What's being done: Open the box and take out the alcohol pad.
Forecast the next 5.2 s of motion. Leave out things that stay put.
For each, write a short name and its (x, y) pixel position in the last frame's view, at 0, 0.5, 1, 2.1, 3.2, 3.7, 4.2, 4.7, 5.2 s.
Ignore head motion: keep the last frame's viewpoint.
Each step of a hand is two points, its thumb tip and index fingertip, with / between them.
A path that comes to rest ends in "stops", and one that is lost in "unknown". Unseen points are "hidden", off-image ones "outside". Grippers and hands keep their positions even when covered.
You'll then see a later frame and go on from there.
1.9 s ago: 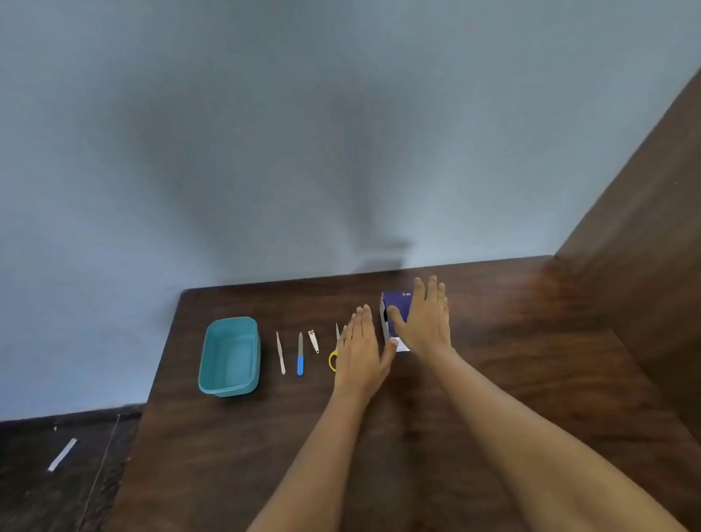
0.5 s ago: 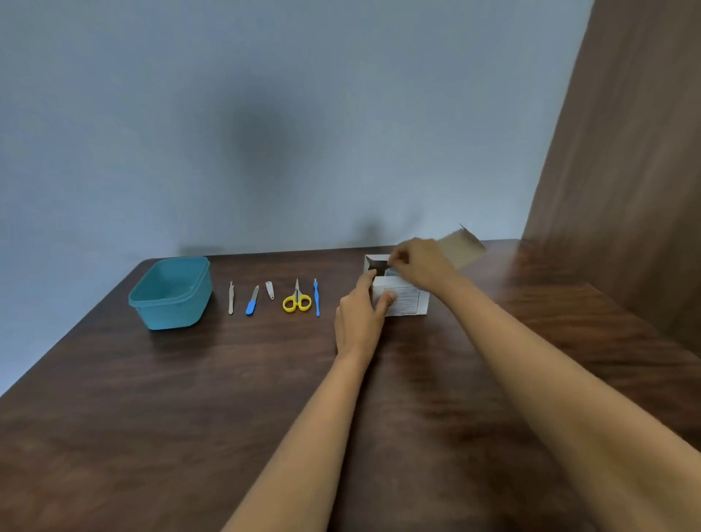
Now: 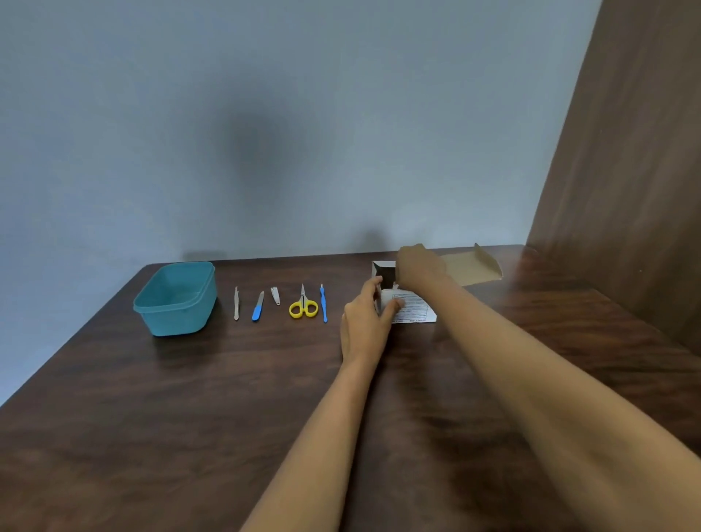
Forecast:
small printed alcohol pad packet: hidden hidden (411, 265) (383, 319) (388, 334) (384, 332) (384, 332) (384, 334) (364, 332)
left hand: (400, 297)/(379, 275) (404, 296)/(383, 273) (403, 296)/(382, 272) (378, 326)/(381, 322) (385, 327)/(392, 325) (384, 325)/(384, 320) (386, 328)/(388, 321) (386, 327)/(388, 321) (361, 320)/(355, 338)
right hand: (408, 270)/(405, 263) (418, 275)/(417, 268) (419, 268)/(424, 261) (394, 329)/(400, 319) (400, 338)/(402, 321) (398, 336)/(403, 330) (398, 337)/(395, 339) (403, 333)/(401, 347) (427, 326)/(427, 322)

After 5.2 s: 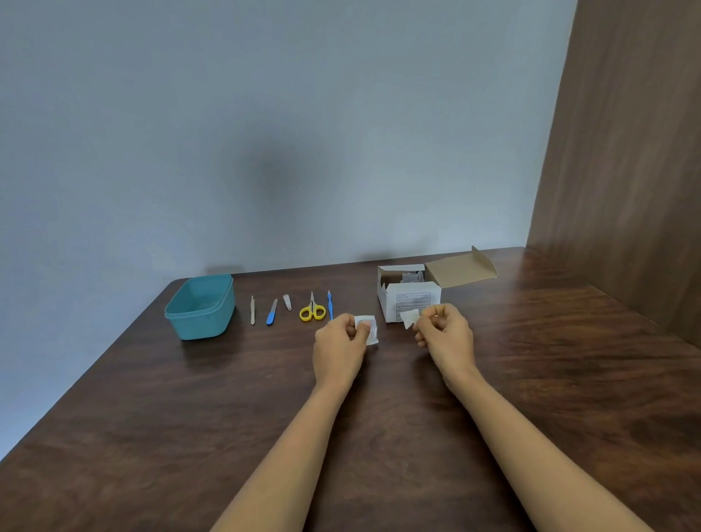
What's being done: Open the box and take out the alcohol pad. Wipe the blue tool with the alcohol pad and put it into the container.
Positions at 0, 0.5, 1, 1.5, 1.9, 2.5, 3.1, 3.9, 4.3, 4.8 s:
small white alcohol pad: (410, 318) (423, 309) (416, 311) (415, 310) (404, 315) stops
long blue cuticle tool: (331, 307) (331, 300) (331, 294) (342, 305) (356, 301) (370, 339) (374, 336) (374, 341) (380, 343) (380, 343)
left hand: (362, 318)/(357, 335) (341, 300)/(329, 300) (326, 315)/(327, 309) (326, 319)/(329, 315) (342, 321)/(342, 327) (358, 354)/(359, 347) (355, 354)/(363, 343) (355, 355)/(366, 347) (361, 357)/(372, 350) (365, 357)/(375, 348)
right hand: (422, 321)/(423, 318) (422, 316)/(422, 312) (417, 315)/(415, 314) (416, 316)/(416, 318) (405, 316)/(404, 323) (392, 320)/(392, 318) (397, 317)/(392, 317) (394, 316)/(393, 314) (397, 316)/(394, 320) (398, 310)/(396, 320)

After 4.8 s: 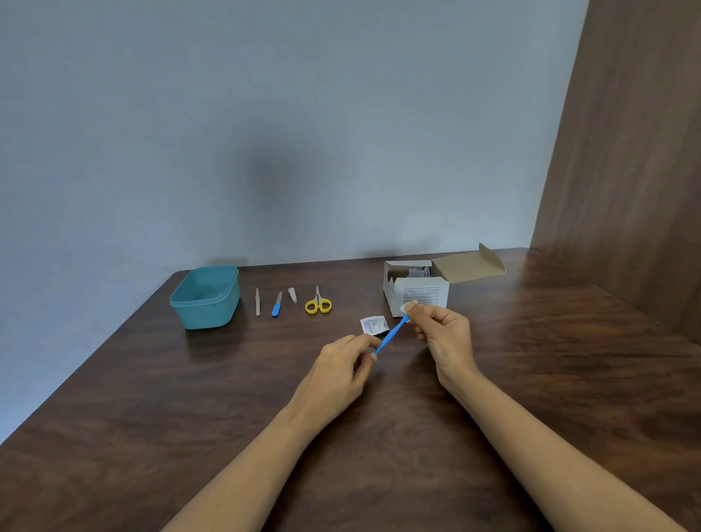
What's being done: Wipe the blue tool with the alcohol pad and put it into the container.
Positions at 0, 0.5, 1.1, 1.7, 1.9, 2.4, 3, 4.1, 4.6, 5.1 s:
small white alcohol pad: (407, 308) (409, 306) (412, 307) (412, 307) (412, 308) (418, 309) (406, 306) (398, 315) (398, 318) (402, 314)
long blue cuticle tool: (391, 335) (390, 332) (393, 332) (393, 335) (393, 335) (398, 335) (385, 319) (389, 336) stops
left hand: (374, 348)/(384, 341) (375, 348)/(383, 340) (374, 349)/(384, 341) (377, 353)/(386, 347) (377, 354)/(386, 347) (379, 352)/(388, 348) (368, 343)/(375, 344) (381, 351)/(375, 358) (382, 353)/(380, 367) (382, 352)/(377, 361)
right hand: (407, 303)/(406, 313) (404, 307)/(400, 306) (410, 306)/(405, 307) (410, 302)/(404, 315) (411, 304)/(403, 317) (422, 302)/(418, 313) (410, 308)/(407, 305) (395, 315)/(400, 308) (395, 313)/(403, 309) (402, 309)/(421, 313)

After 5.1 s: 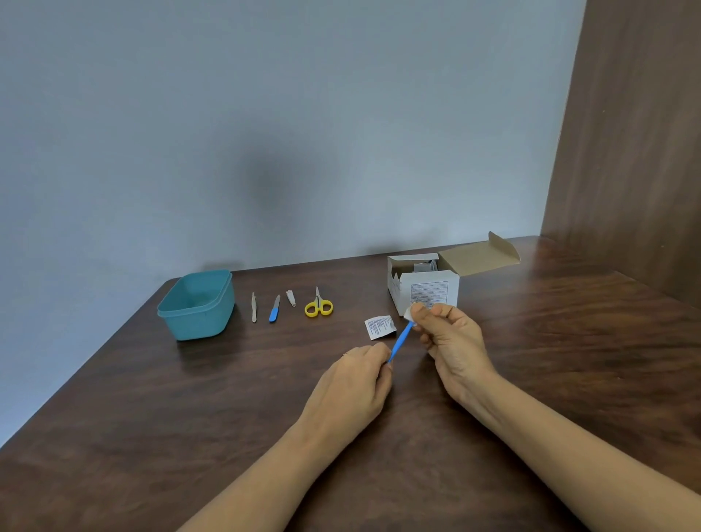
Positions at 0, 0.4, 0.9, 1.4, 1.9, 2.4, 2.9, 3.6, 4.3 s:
small white alcohol pad: (411, 313) (400, 323) (402, 320) (412, 313) (404, 321) (414, 311) (422, 304) (400, 321) (409, 305)
long blue cuticle tool: (401, 340) (397, 336) (397, 337) (402, 338) (399, 339) (402, 334) (409, 333) (398, 334) (404, 324)
left hand: (390, 355)/(385, 366) (388, 355)/(382, 367) (389, 354)/(386, 364) (395, 354)/(393, 363) (390, 356)/(387, 363) (392, 354)/(391, 358) (394, 357)/(391, 361) (390, 355)/(387, 366) (386, 346)/(404, 364)
right hand: (410, 307)/(431, 311) (397, 316)/(401, 311) (400, 312)/(398, 318) (411, 306)/(406, 315) (402, 312)/(397, 319) (413, 301)/(406, 312) (421, 297)/(417, 304) (400, 311)/(395, 316) (412, 300)/(401, 304)

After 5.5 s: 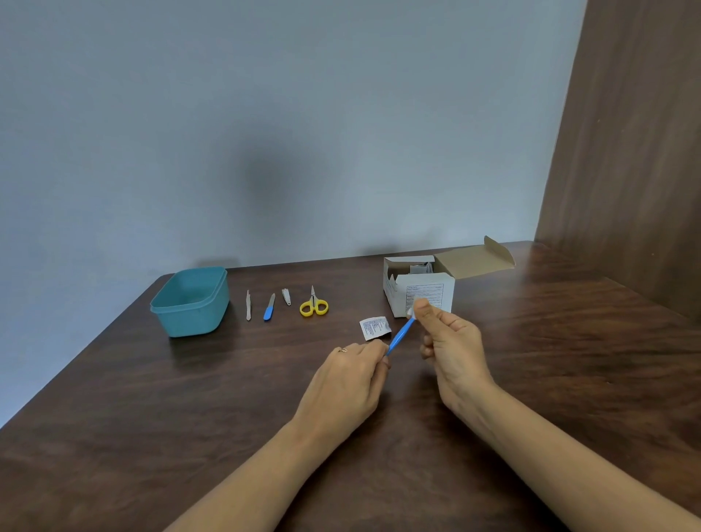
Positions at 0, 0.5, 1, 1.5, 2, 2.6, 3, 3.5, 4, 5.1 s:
small white alcohol pad: (415, 308) (410, 308) (383, 331) (401, 320) (389, 323) (359, 363) (358, 369) (368, 372) (374, 351) (370, 370)
long blue cuticle tool: (401, 333) (399, 332) (391, 321) (398, 333) (396, 316) (363, 356) (346, 336) (348, 336) (351, 328) (357, 337)
left hand: (387, 356)/(383, 368) (388, 355)/(383, 367) (380, 349)/(376, 360) (386, 357)/(380, 369) (388, 341)/(386, 357) (356, 321)/(371, 329) (331, 310)/(345, 315) (332, 310)/(347, 314) (329, 310)/(339, 311) (347, 317)/(363, 324)
right hand: (415, 299)/(408, 312) (410, 300)/(405, 305) (383, 327)/(377, 331) (401, 311)/(396, 316) (387, 319)/(381, 327) (352, 355)/(351, 370) (350, 362)/(355, 374) (357, 356)/(366, 372) (369, 340)/(380, 341) (360, 361)/(366, 371)

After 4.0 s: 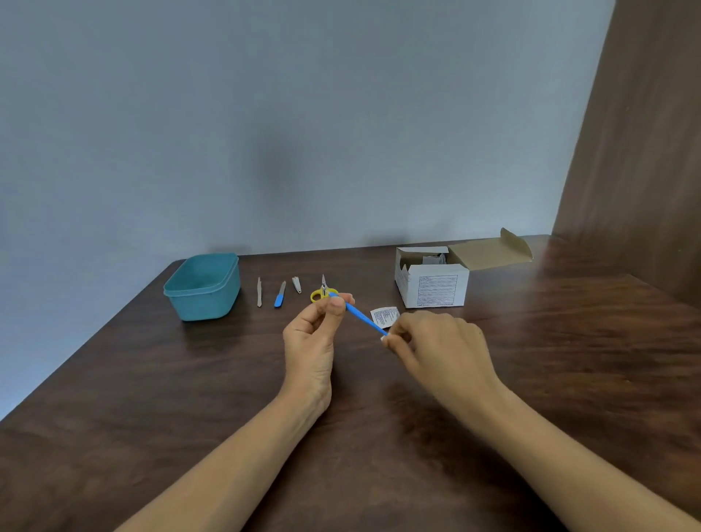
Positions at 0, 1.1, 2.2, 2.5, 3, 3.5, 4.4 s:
small white alcohol pad: (386, 340) (381, 360) (407, 305) (425, 289) (438, 285) (418, 292) (425, 296)
long blue cuticle tool: (363, 317) (369, 326) (410, 309) (419, 311) (423, 314) (412, 316) (415, 324)
left hand: (341, 298)/(351, 299) (359, 305)/(376, 313) (403, 337)/(410, 352) (405, 337)/(412, 355) (406, 338)/(412, 357) (401, 336)/(407, 358) (406, 346)/(408, 365)
right hand: (382, 329)/(392, 330) (372, 350)/(377, 360) (411, 296)/(396, 304) (430, 280)/(416, 287) (443, 268)/(429, 281) (417, 292)/(412, 294) (421, 288)/(416, 295)

